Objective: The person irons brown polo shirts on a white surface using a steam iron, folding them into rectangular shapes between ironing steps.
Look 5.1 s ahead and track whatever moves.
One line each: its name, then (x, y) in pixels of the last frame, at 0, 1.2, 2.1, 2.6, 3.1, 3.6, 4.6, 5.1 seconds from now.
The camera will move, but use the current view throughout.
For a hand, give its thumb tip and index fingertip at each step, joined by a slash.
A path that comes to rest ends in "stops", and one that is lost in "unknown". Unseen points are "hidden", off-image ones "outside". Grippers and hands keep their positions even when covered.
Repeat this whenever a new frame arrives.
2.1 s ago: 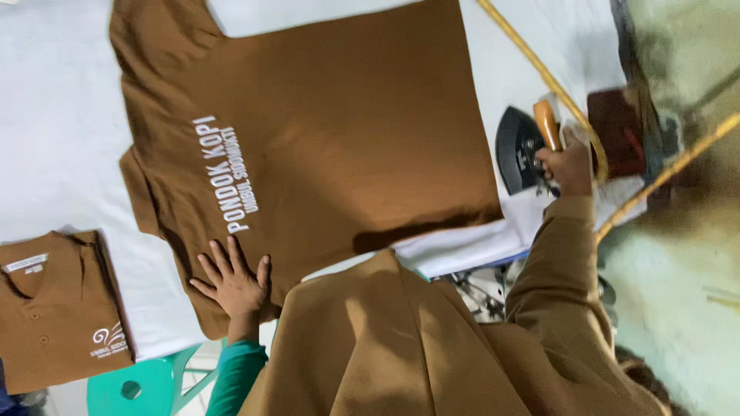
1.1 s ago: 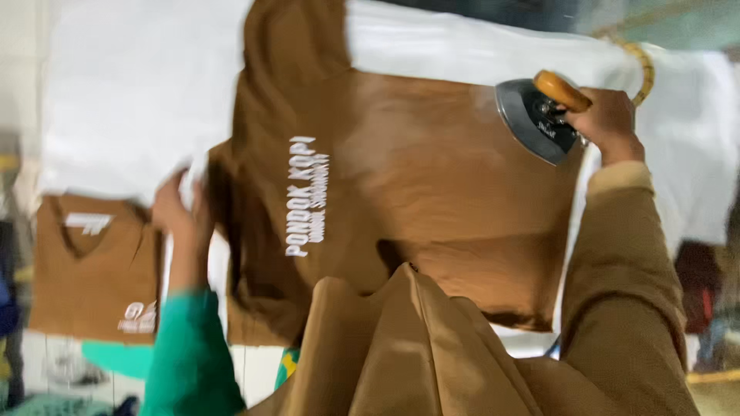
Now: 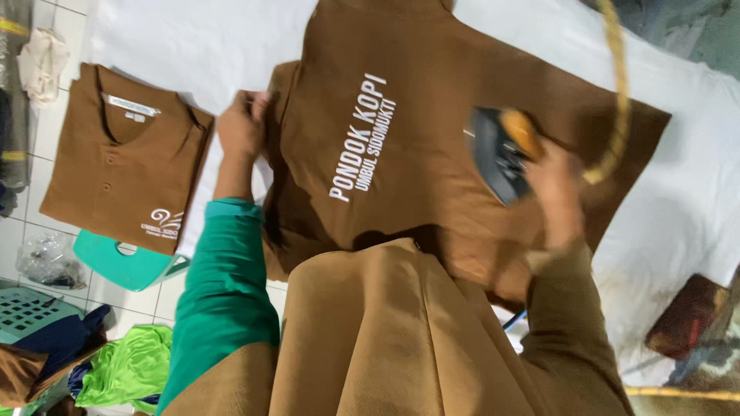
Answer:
steam iron with wooden handle: (504, 150) (300, 66) (584, 266) (404, 204) (274, 162) (331, 225) (579, 319) (444, 297)
brown long-sleeved polo shirt with white lettering: (434, 150) (448, 140) (433, 169) (444, 161) (446, 150) (439, 160) (430, 180) (435, 200)
left hand: (268, 95)/(261, 103) (273, 150)/(253, 128) (271, 166)/(263, 180) (271, 175)/(267, 164) (260, 239)/(261, 240) (262, 280)/(253, 275) (311, 249)/(307, 242) (290, 267)/(250, 268)
right hand: (534, 165)/(533, 155) (318, 44)/(307, 41) (597, 276)/(607, 275) (412, 209)/(422, 199) (294, 172)/(289, 158) (351, 233)/(348, 227) (591, 335)/(595, 330) (459, 321)/(454, 300)

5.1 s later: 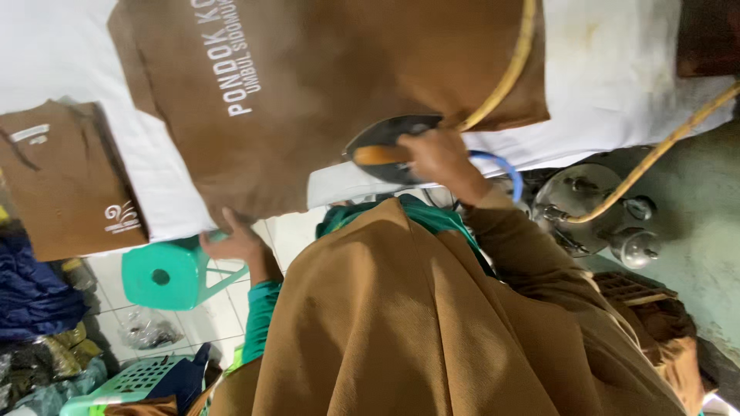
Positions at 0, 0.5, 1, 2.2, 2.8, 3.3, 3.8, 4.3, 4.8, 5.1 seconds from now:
steam iron with wooden handle: (391, 150) (356, 134) (605, 66) (609, 50) stops
brown long-sleeved polo shirt with white lettering: (330, 64) (334, 48) (335, 48) (344, 33) (314, 23) outside outside outside outside outside
left hand: (234, 203)/(206, 224) (232, 218)/(228, 231) (229, 219)/(229, 235) (278, 245)/(275, 250) (27, 98)/(25, 68) (81, 3)/outside (156, 121)/(119, 106) (158, 123)/(151, 121) (157, 118)/(136, 112) (262, 78)/(240, 48)
right hand: (415, 163)/(400, 146) (381, 148)/(372, 136) (622, 67)/(686, 32) (539, 110)/(552, 98) (566, 7)/(570, 5) outside outside outside (233, 134)/(210, 94) (365, 43)/outside

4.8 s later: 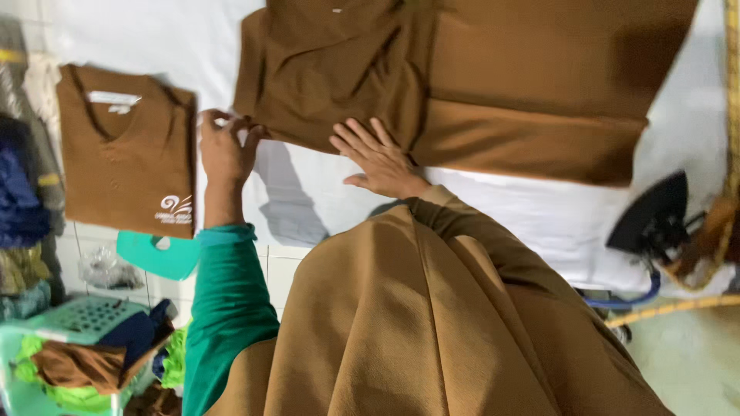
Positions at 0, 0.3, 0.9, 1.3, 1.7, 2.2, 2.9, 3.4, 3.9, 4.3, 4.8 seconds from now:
brown long-sleeved polo shirt with white lettering: (451, 81) (468, 76) (466, 78) (465, 69) (468, 65) (471, 76) (450, 66) (451, 58) (466, 67) (460, 76) (462, 62)
left hand: (261, 130)/(244, 118) (385, 143)/(379, 111) (370, 145)/(376, 117) (408, 120)/(402, 97) (406, 102)/(410, 84) (354, 79)/(366, 49) (394, 107)/(403, 97) (293, 105)/(261, 72) (289, 104)/(278, 94) (280, 114)/(278, 108) (370, 102)/(329, 65)
right hand: (340, 184)/(331, 138) (486, 147)/(512, 116) (452, 148)/(467, 130) (419, 111)/(416, 92) (419, 110)/(439, 91) (449, 130)/(438, 121) (442, 111)/(449, 61) unknown

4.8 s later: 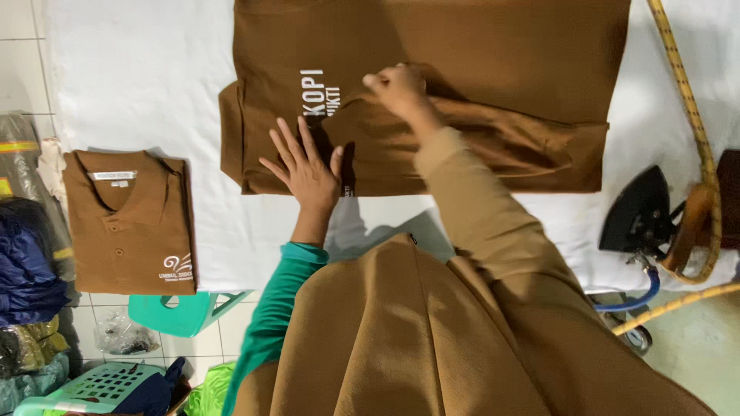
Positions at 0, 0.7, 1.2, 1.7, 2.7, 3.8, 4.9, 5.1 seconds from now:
brown long-sleeved polo shirt with white lettering: (422, 98) (424, 105) (423, 103) (423, 103) (410, 102) (397, 117) (420, 138) (419, 138)
left hand: (339, 146)/(297, 120) (400, 132)/(379, 84) (406, 135)/(384, 85) (335, 162)/(308, 124) (236, 77)/(235, 58) (233, 84)/(234, 76) (301, 109)/(270, 63) (355, 116)/(344, 87)
right hand: (370, 78)/(388, 93) (568, 126)/(586, 141) (530, 139)/(546, 126) (518, 141)/(555, 115) (562, 31)/(542, 8) (362, 7)/outside (355, 90)/(357, 60) (520, 63)/(548, 59)

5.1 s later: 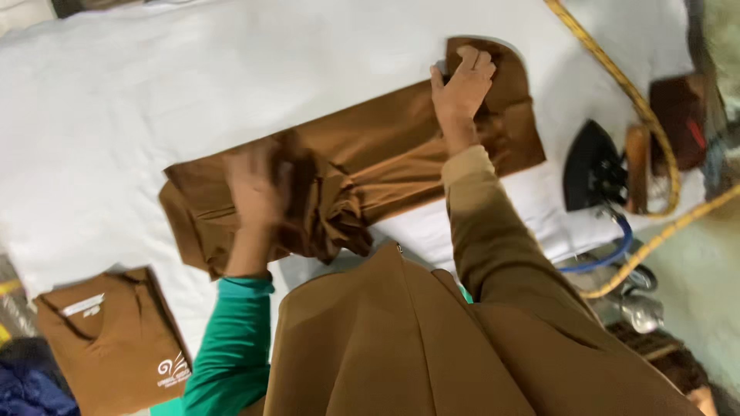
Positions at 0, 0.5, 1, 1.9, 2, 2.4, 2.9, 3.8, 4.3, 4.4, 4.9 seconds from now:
left hand: (290, 169)/(269, 147) (318, 203)/(321, 186) (338, 207)/(337, 185) (198, 197)/(202, 186) (202, 198)/(209, 186) (204, 190)/(205, 180) (201, 202)/(201, 182) (200, 184)/(204, 181) (214, 181)/(207, 182) (215, 177)/(206, 181) (223, 187)/(197, 172)
right hand: (427, 67)/(450, 56) (517, 118)/(522, 120) (475, 92)/(499, 60) (355, 236)/(355, 225) (388, 220)/(388, 205) (545, 169)/(544, 163) (495, 179)/(504, 182) (519, 113)/(513, 112) (493, 105)/(502, 78) (460, 115)/(476, 83) (617, 164)/(661, 149)

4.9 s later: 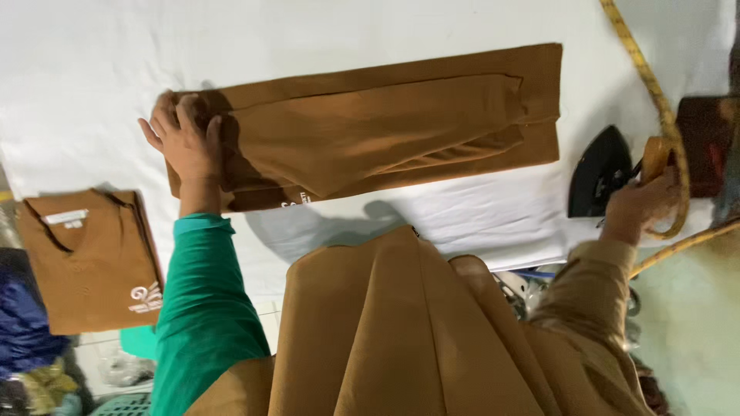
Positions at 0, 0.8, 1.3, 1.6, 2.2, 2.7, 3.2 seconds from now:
steam iron with wooden handle: (613, 173) (325, 134) (287, 140) (337, 150) (473, 98) (504, 163) (622, 164)
left hand: (222, 124)/(198, 102) (219, 130)/(187, 109) (209, 156)/(190, 127) (313, 174)/(279, 151) (304, 181)/(277, 155) (312, 185)/(275, 159) (396, 169)/(376, 128)
right hand: (628, 177)/(677, 168) (344, 134)/(339, 77) (298, 136)/(290, 111) (352, 145)/(349, 122) (489, 93)/(493, 80) (516, 171)/(516, 155) (627, 166)/(704, 136)

